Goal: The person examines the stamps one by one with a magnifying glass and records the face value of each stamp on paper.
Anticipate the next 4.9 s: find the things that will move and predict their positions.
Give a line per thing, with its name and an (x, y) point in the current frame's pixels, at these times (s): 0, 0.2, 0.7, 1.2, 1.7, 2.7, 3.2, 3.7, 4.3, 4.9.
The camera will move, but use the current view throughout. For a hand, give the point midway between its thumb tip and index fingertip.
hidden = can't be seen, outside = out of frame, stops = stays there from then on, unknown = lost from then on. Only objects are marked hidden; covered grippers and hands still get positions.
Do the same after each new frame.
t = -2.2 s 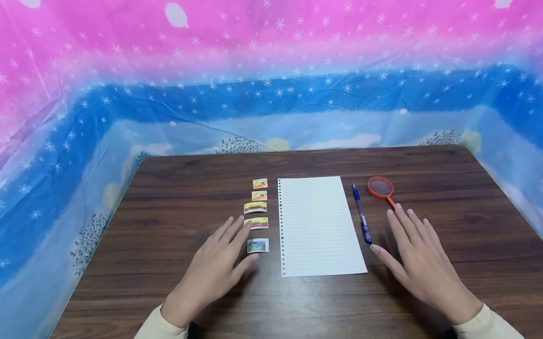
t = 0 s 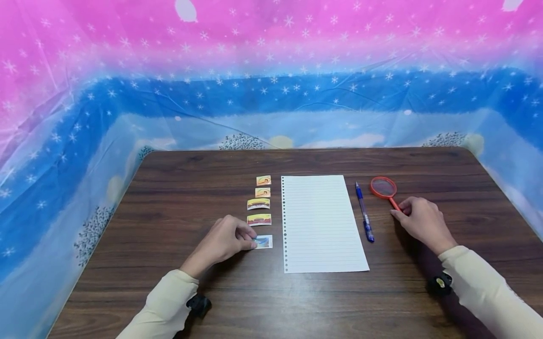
red magnifying glass: (387, 192) (387, 191) (385, 192) (371, 189) (345, 190) (300, 203) (286, 218) (278, 229) (275, 240) (275, 243)
right hand: (385, 209) (386, 210) (386, 209) (376, 206) (353, 206) (314, 216) (303, 227) (296, 237) (294, 245) (293, 247)

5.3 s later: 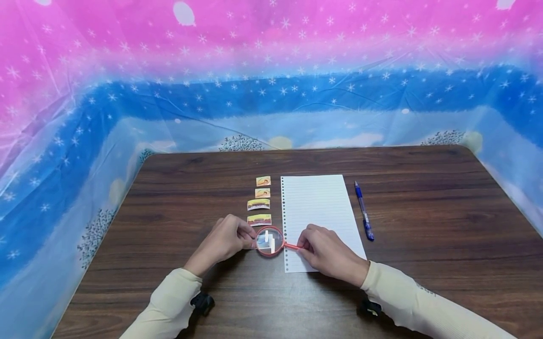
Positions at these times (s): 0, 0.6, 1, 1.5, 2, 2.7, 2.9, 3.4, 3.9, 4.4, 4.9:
red magnifying glass: (274, 243) (277, 239) (293, 225) (319, 206) (345, 193) (372, 187) (377, 188) stops
right hand: (292, 247) (297, 243) (311, 234) (333, 220) (352, 209) (375, 205) stops

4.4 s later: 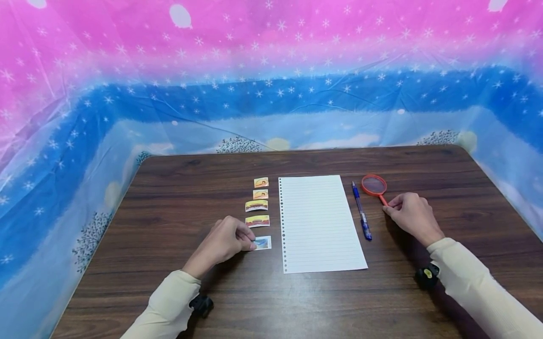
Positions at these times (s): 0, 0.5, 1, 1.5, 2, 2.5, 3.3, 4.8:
blue ballpoint pen: (361, 211) (361, 211) (361, 211) (361, 211) (363, 209) (364, 207) (366, 197) (362, 188)
left hand: (250, 240) (251, 240) (254, 228) (268, 223) (283, 228) (293, 237) (292, 239) unknown
right hand: (376, 208) (375, 205) (364, 205) (353, 210) (352, 211) (354, 210) (357, 202) (355, 189)

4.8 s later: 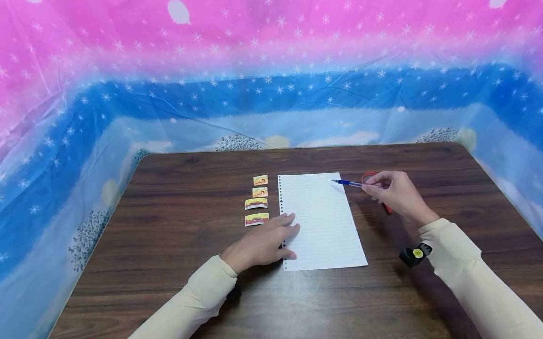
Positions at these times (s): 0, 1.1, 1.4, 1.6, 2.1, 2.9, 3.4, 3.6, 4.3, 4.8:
blue ballpoint pen: (362, 186) (360, 179) (359, 178) (358, 177) (350, 177) (337, 177) (324, 181) (320, 183) (316, 187) (316, 188)
right hand: (355, 187) (348, 178) (345, 178) (344, 177) (334, 178) (316, 181) (302, 186) (298, 189) (294, 192) (293, 192)

